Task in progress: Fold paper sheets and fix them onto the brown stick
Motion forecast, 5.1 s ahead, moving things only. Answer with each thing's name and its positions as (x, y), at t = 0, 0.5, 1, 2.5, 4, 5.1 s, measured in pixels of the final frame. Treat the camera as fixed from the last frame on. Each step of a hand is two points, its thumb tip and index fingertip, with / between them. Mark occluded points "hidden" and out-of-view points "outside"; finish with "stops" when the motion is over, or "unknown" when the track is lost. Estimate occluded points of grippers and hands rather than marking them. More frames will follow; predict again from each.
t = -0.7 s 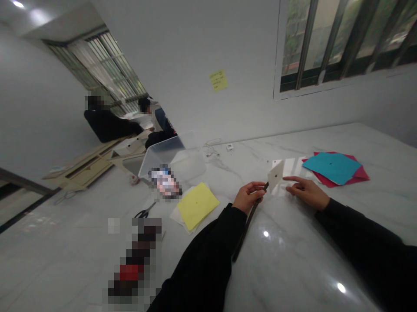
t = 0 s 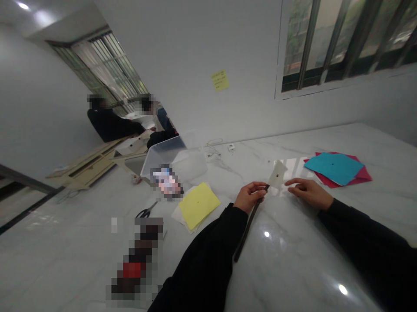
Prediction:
brown stick: (249, 224) (250, 225) (250, 224) (249, 223) (248, 220) (274, 250)
right hand: (287, 188)/(285, 184) (288, 185)/(286, 173) (284, 190)/(282, 196) (295, 176)/(296, 193) (287, 215)/(281, 221) (269, 218)/(267, 225)

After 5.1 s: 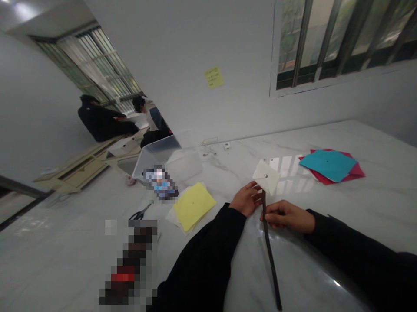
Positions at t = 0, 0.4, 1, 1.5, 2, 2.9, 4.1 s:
white paper sheet: (266, 177) (262, 186) (257, 184) (261, 186) stops
brown stick: (270, 250) (271, 256) (271, 254) (270, 257) (270, 257) (267, 257) (304, 240)
small metal pin: (266, 177) (262, 185) (257, 184) (261, 186) (261, 186) (262, 185) (262, 188)
right hand: (265, 218)/(263, 225) (265, 230)/(272, 238) (270, 191)/(268, 197) (270, 193)/(272, 197) (271, 192)/(274, 197) (272, 191)/(274, 196) (274, 190)/(275, 194)

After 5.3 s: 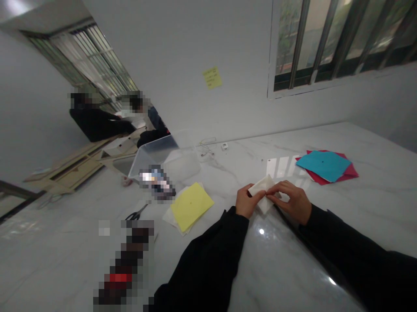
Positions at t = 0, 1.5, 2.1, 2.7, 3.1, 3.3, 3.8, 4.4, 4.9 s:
white paper sheet: (263, 192) (248, 183) (249, 185) (249, 185) (250, 185) (251, 185) (250, 184) (254, 183) (254, 183)
left hand: (267, 191)/(263, 192) (240, 177)/(242, 176) (241, 178)/(244, 179) (241, 178)/(244, 179) (242, 178)/(244, 179) (241, 178)/(244, 179) (239, 178)/(242, 179) (242, 177)/(248, 180) (239, 175)/(244, 180)
right hand: (269, 195)/(268, 195) (272, 165)/(270, 167) (262, 158)/(259, 157) (262, 160)/(259, 160) (263, 161)/(259, 162) (265, 161)/(260, 162) (264, 163)/(261, 163) (265, 188)/(265, 191) (264, 191)/(265, 191)

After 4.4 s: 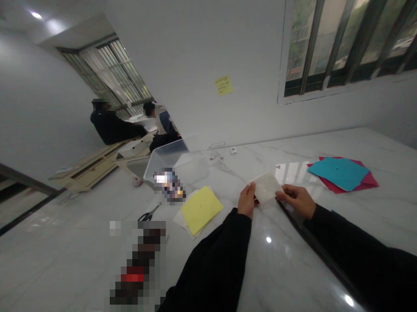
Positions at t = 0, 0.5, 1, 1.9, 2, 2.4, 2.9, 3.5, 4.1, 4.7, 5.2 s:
white paper sheet: (266, 187) (266, 188) (269, 189) (272, 188) (273, 188) (275, 191) (272, 190) (268, 189) (264, 192) (263, 190) (248, 182)
left hand: (254, 181)/(259, 184) (250, 179)/(255, 184) (255, 181)/(259, 186) (267, 198)/(267, 185) (267, 199)/(268, 185) (269, 193)/(269, 186) (266, 192)/(261, 179) (252, 183)/(252, 186) (249, 181)/(247, 192) (247, 179)/(251, 187) (237, 180)/(237, 173)
right hand: (277, 194)/(277, 197) (275, 196)/(277, 197) (279, 191)/(280, 193) (286, 181)/(285, 188) (286, 181)/(285, 187) (279, 187)/(279, 184) (283, 184)/(287, 181) (280, 189)/(276, 180) (278, 191)/(273, 187) (280, 189)/(275, 184) (282, 185)/(277, 183)

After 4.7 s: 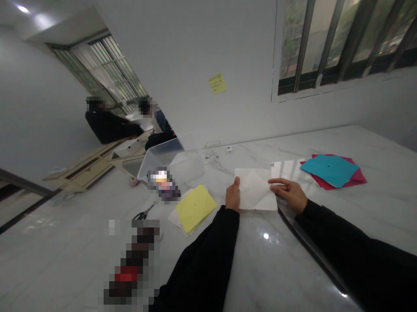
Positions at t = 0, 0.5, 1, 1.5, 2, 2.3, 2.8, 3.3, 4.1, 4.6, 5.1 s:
white paper sheet: (255, 189) (239, 182) (197, 204) stops
blue paper sheet: (330, 169) (330, 169) (330, 169) (330, 169) (329, 167) (326, 168) (328, 166) (324, 160) (272, 186) (265, 187) (266, 189)
left hand: (240, 178)/(244, 186) (230, 179)/(230, 172) (216, 210)/(211, 196) (260, 189)/(256, 201) (248, 186)/(242, 198) (248, 186)/(243, 199) (248, 187)/(243, 199) (247, 186)/(242, 199) (262, 194)/(259, 182) stops
right hand: (272, 188)/(268, 183) (274, 183)/(270, 181) (271, 186)/(267, 185) (269, 188)/(265, 188) (303, 170)/(302, 161) (310, 177)/(313, 169) (315, 170)/(316, 171) (322, 162)/(319, 161) (279, 184)/(286, 188) (274, 190)/(284, 193) (278, 183)/(275, 189)

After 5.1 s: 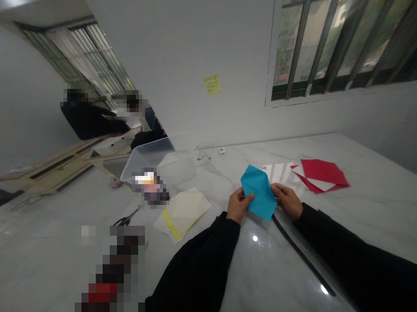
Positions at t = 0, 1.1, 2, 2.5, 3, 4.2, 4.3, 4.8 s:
blue paper sheet: (259, 192) (261, 199) (262, 200) (263, 201) (262, 202) (269, 193) (269, 194) (263, 200)
left hand: (254, 195)/(253, 188) (259, 197)/(257, 196) (259, 199)/(259, 197) (261, 200)/(259, 198) (251, 191)/(251, 200) (265, 204)/(258, 211) (265, 204)/(257, 211) (262, 201)/(261, 201)
right hand: (270, 187)/(267, 193) (265, 199)/(261, 196) (264, 200)/(261, 202) (263, 200)/(262, 202) (263, 200)/(260, 202) (268, 192)/(266, 194) (268, 192)/(267, 194) (264, 199)/(262, 201)

